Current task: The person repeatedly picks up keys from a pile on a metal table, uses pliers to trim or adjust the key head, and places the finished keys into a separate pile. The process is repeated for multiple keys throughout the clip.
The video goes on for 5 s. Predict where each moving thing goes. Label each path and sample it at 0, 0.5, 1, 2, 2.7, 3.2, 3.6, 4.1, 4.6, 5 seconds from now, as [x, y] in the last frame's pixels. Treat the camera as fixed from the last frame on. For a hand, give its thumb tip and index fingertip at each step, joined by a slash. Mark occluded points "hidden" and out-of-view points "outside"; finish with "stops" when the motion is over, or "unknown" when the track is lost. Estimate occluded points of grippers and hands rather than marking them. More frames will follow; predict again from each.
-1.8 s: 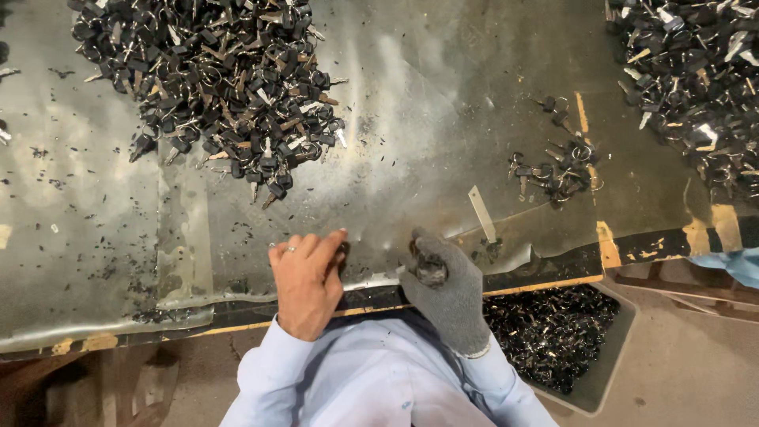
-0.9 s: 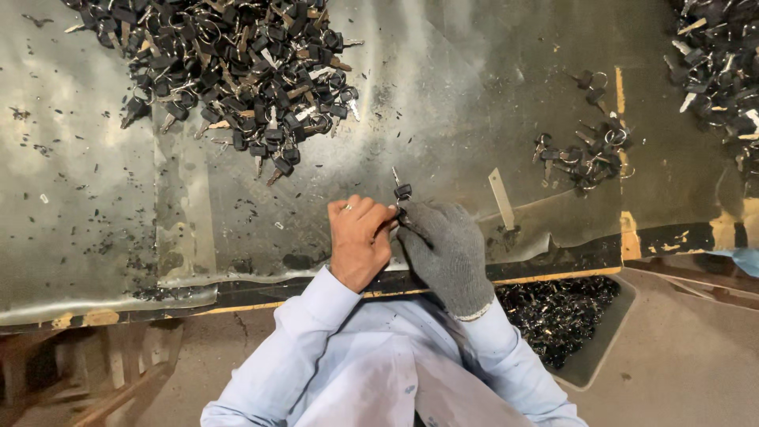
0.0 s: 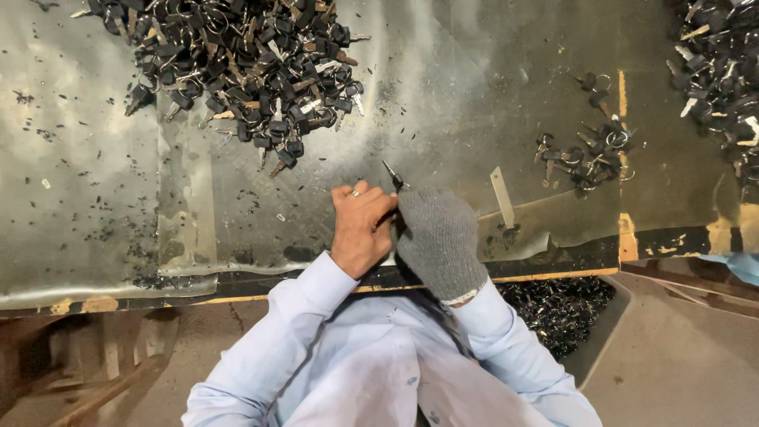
taped metal trimming tool: [401, 216] [404, 216] [408, 224] [399, 235] [435, 235] [444, 203] [414, 224] [406, 218] [596, 169] [591, 147]
black-headed keys on ring: [396, 185] [397, 183] [409, 188] [402, 192] [405, 232] [406, 209] [401, 197] [393, 192] hidden hidden
small bunch of black-headed keys: [585, 158] [585, 158] [585, 158] [585, 158] [585, 158] [585, 158] [585, 158] [585, 158] [585, 158] [553, 163]
left hand: [387, 214]/[396, 205] [390, 211]/[397, 202] [392, 214]/[390, 179] [380, 229]/[384, 197] [388, 240]/[393, 208] [389, 222]/[394, 210] [380, 216]/[386, 207] [377, 213]/[383, 206] [323, 203]/[302, 172] [349, 215]/[342, 202]
right hand: [401, 217]/[402, 203] [403, 216]/[402, 201] [412, 232]/[417, 209] [393, 232]/[394, 210] [419, 250]/[436, 196] [422, 209]/[451, 170] [404, 223]/[413, 201] [395, 215]/[395, 193] [573, 176]/[593, 156] [560, 155]/[574, 136]

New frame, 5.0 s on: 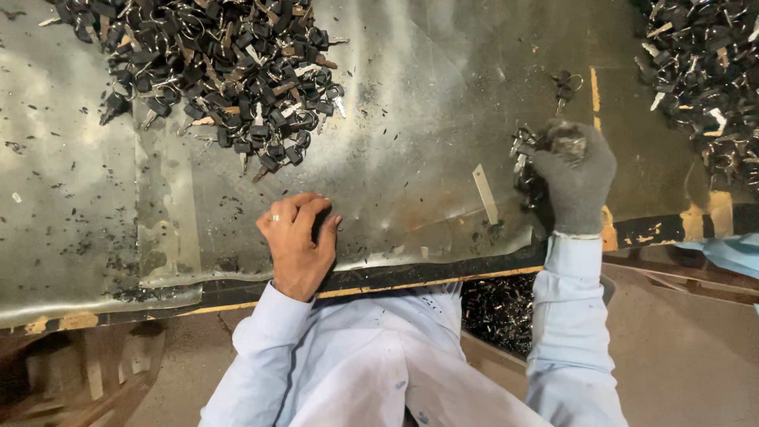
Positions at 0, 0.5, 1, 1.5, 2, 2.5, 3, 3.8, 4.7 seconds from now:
taped metal trimming tool: [568, 144] [592, 56] [511, 141] [455, 274] [442, 237] [418, 227] [414, 220] [440, 240] [407, 225]
black-headed keys on ring: hidden [466, 157] [466, 157] [470, 154] [426, 231] [409, 197] [405, 195] [401, 244] [395, 195]
small bunch of black-headed keys: [534, 160] [505, 180] [496, 181] [506, 183] stops
left hand: [336, 219]/[329, 206] [337, 217]/[330, 205] [337, 217]/[331, 207] [461, 161]/[467, 152] [400, 248]/[422, 233] [383, 221]/[390, 211] [380, 214]/[383, 198] [413, 259]/[398, 225] [373, 218]/[383, 212]
right hand: [539, 153]/[552, 134] [556, 69]/[568, 45] [494, 159]/[501, 120] [421, 285]/[432, 262] [428, 241]/[438, 203] [412, 228]/[419, 206] [406, 219]/[411, 199] [414, 248]/[437, 208] [396, 223]/[404, 200]

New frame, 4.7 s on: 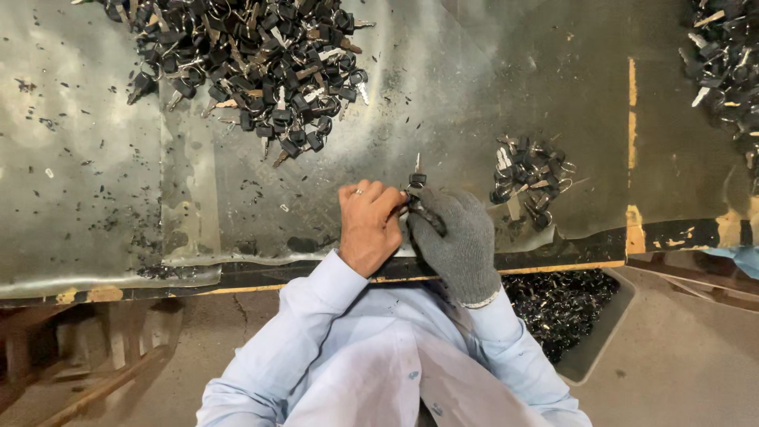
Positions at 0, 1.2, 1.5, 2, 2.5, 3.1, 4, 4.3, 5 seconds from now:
taped metal trimming tool: [427, 216] [426, 218] [433, 210] [413, 219] [488, 258] [477, 254] [433, 225] [420, 224] [416, 215]
black-headed keys on ring: [416, 185] [410, 178] [410, 182] [400, 185] hidden hidden hidden hidden hidden
black-headed keys on ring: hidden hidden hidden hidden hidden [417, 209] [415, 190] [413, 189] [417, 179]
left hand: [392, 208]/[402, 202] [396, 201]/[391, 163] [389, 208]/[394, 184] [390, 217]/[387, 185] [381, 110]/[393, 92] [423, 233]/[442, 214] [396, 215]/[401, 204] [390, 215]/[402, 205] [393, 207]/[405, 196]
right hand: [416, 214]/[425, 191] [416, 220]/[423, 194] [417, 218]/[417, 196] [405, 223]/[404, 203] [457, 268]/[489, 234] [444, 267]/[469, 230] [421, 224]/[431, 207] [408, 221]/[410, 199] [407, 210]/[409, 196]

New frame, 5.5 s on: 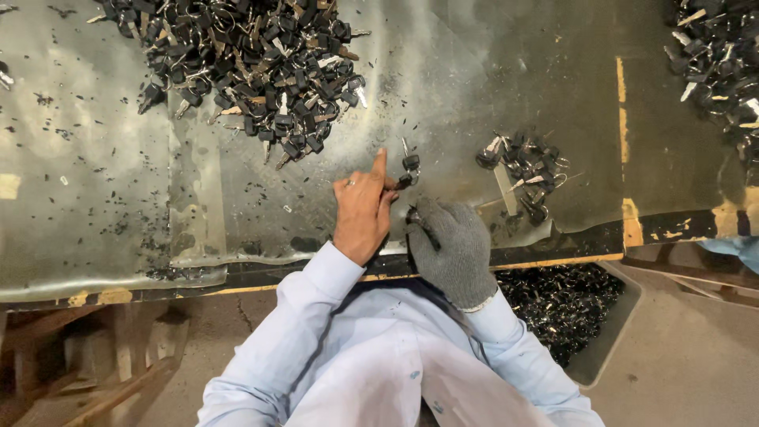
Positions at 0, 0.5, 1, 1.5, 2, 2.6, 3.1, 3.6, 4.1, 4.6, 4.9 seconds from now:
taped metal trimming tool: [421, 225] [414, 212] [415, 208] [407, 225] [399, 217] [430, 234] [453, 184] [414, 216] [419, 208] [424, 202] [445, 220]
black-headed keys on ring: [409, 170] [414, 172] [414, 171] [401, 182] [401, 180] [394, 236] [415, 187] [402, 188] [403, 182] [388, 183] [401, 221]
left hand: [393, 194]/[387, 154] [394, 210]/[394, 177] [397, 219]/[391, 181] [381, 208]/[375, 173] [386, 215]/[380, 180] [407, 241]/[384, 190] [396, 214]/[405, 195] [387, 210]/[391, 204] [387, 202]/[388, 190] [383, 201]/[386, 175] [409, 234]/[396, 213]
right hand: [414, 224]/[418, 201] [409, 208]/[411, 194] [406, 206]/[408, 198] [404, 228]/[406, 208] [400, 222]/[399, 199] [407, 244]/[420, 205] [426, 188]/[457, 155] [406, 216]/[409, 195] [406, 208]/[412, 185] [410, 210]/[418, 176] [420, 235]/[433, 199]

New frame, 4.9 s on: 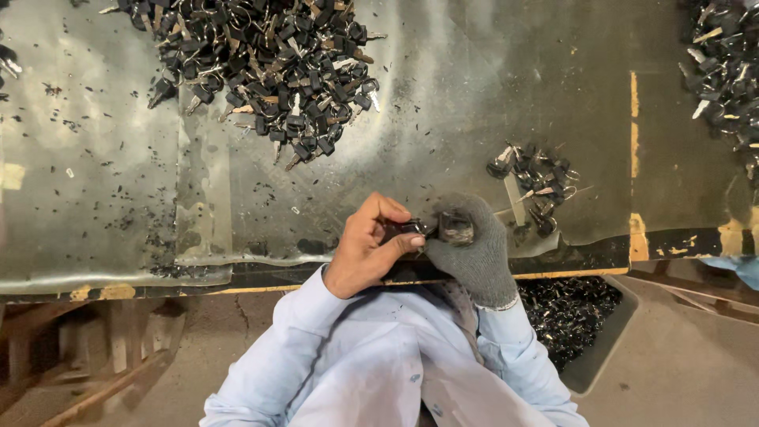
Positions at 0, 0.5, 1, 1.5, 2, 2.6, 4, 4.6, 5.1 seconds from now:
taped metal trimming tool: [454, 228] [468, 230] [504, 193] [432, 235] [451, 255] [434, 224] [479, 230] [447, 252] [457, 254]
black-headed keys on ring: [410, 228] [421, 208] [345, 181] hidden hidden hidden hidden hidden hidden
black-headed keys on ring: [499, 164] [499, 164] [502, 165] [408, 220] [428, 252] [415, 194] [443, 239] [437, 215] [435, 209]
left hand: [418, 241]/[406, 219] [402, 212]/[382, 197] [368, 181]/[344, 154] [402, 234]/[399, 189] [419, 265]/[430, 251] [402, 219]/[406, 209] [430, 249]/[426, 206] [419, 228]/[412, 208] [410, 219]/[419, 194]
right hand: [428, 241]/[443, 207] [443, 227]/[456, 191] [492, 189]/[507, 167] [416, 241]/[426, 207] [427, 261]/[447, 216] [423, 225]/[436, 203] [454, 239]/[473, 196] [454, 211]/[451, 186] [461, 214]/[459, 188]

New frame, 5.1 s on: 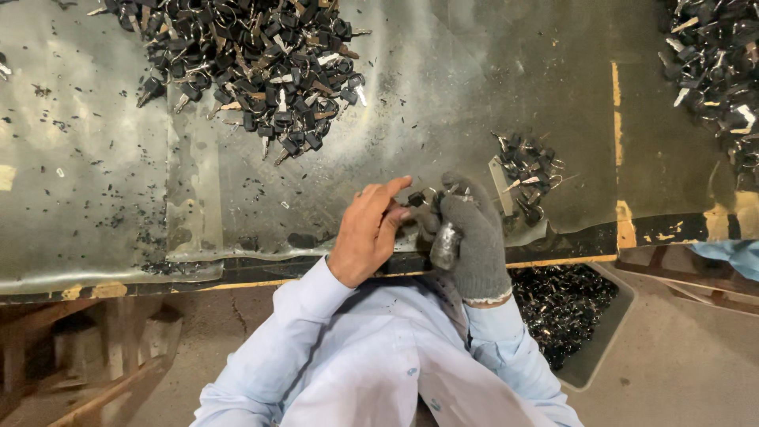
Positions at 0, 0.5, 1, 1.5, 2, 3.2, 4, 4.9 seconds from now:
taped metal trimming tool: [447, 243] [461, 196] [424, 204] [414, 197] [414, 197] [420, 207] [403, 212] [403, 210]
black-headed keys on ring: [423, 199] [435, 190] [417, 178] [417, 168] [411, 167] [409, 171] [395, 180] [384, 186]
left hand: [400, 210]/[407, 184] [405, 210]/[420, 190] [394, 198]/[399, 187] [393, 194]/[401, 178] [392, 197]/[402, 188] [395, 195]/[387, 157] [388, 207]/[386, 175] [371, 211]/[379, 201]
right hand: [449, 203]/[447, 179] [442, 197]/[458, 165] [415, 204]/[424, 179] [412, 198]/[413, 179] [412, 196]/[415, 175] [414, 210]/[419, 184] [400, 211]/[401, 189] [394, 212]/[403, 187]

